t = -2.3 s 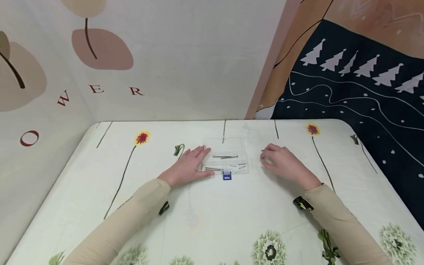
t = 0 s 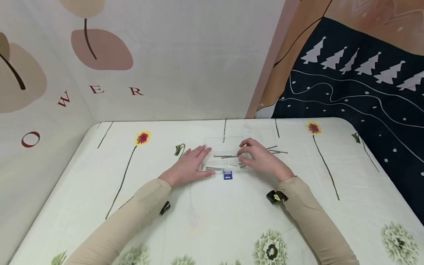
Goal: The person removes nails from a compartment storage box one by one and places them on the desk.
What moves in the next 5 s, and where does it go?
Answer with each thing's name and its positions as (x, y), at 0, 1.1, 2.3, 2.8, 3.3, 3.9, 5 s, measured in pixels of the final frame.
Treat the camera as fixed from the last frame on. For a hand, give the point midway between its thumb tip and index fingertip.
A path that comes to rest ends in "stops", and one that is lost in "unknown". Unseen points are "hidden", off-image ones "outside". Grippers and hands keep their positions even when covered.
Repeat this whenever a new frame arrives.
dark metal nail: (229, 157) (227, 156) (232, 160) (236, 158) (244, 156) (259, 156) (277, 157)
right hand: (233, 158) (230, 163) (232, 162) (237, 160) (245, 156) (261, 156) (279, 157)

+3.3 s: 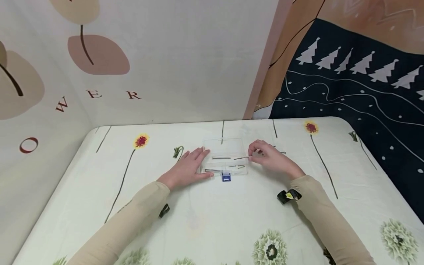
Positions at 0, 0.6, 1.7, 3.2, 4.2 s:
dark metal nail: (242, 158) (257, 156) (275, 157) (280, 159) (280, 159)
right hand: (244, 157) (259, 156) (277, 157) (274, 155) (251, 157)

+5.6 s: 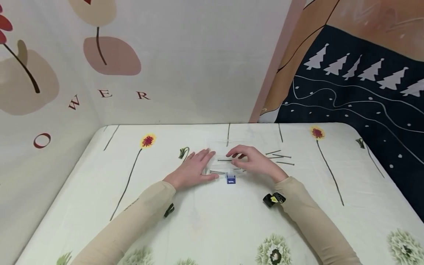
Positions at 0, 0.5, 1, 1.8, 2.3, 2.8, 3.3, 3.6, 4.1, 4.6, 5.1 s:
dark metal nail: (226, 160) (226, 160) hidden hidden hidden (227, 161) (227, 163) (228, 163) (228, 161) (232, 157) (240, 157)
right hand: (224, 159) (218, 164) (217, 168) (216, 168) (215, 167) (216, 169) (217, 167) (216, 167) (217, 160) (223, 154) (231, 154)

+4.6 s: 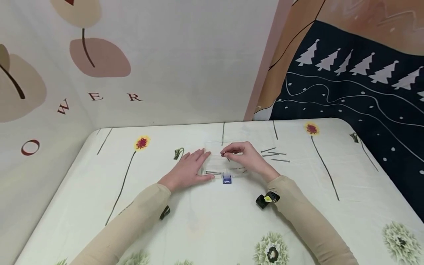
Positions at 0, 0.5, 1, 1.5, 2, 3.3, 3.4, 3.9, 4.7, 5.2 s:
dark metal nail: (227, 157) (234, 156) hidden hidden hidden (274, 164) stops
right hand: (217, 154) (225, 153) (237, 156) (248, 157) (260, 157) (262, 155) (259, 156) (247, 159) (235, 163) (229, 164)

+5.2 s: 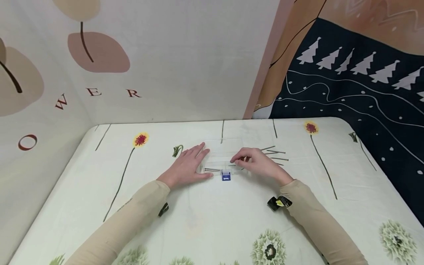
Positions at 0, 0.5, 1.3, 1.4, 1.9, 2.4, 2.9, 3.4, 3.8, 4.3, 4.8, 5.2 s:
dark metal nail: (213, 170) (213, 170) (213, 170) (213, 170) (213, 170) (214, 171) (214, 171) (216, 168) (214, 165) (217, 163) (222, 161) (229, 161)
right hand: (228, 162) (220, 166) (205, 170) (203, 171) (202, 174) (203, 177) (203, 176) (204, 172) (205, 167) (207, 164) (212, 162) (220, 162)

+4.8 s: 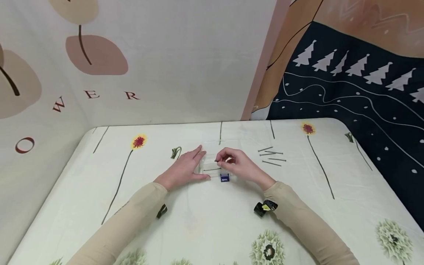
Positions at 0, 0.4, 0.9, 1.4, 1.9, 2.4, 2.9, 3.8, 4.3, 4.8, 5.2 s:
dark metal nail: (221, 162) (228, 162) (236, 164) (247, 163) (261, 164) (272, 165) (275, 167) stops
right hand: (211, 163) (219, 163) (228, 165) (239, 163) (253, 164) (264, 165) (266, 166) (258, 160) (241, 162) (228, 162) (221, 164)

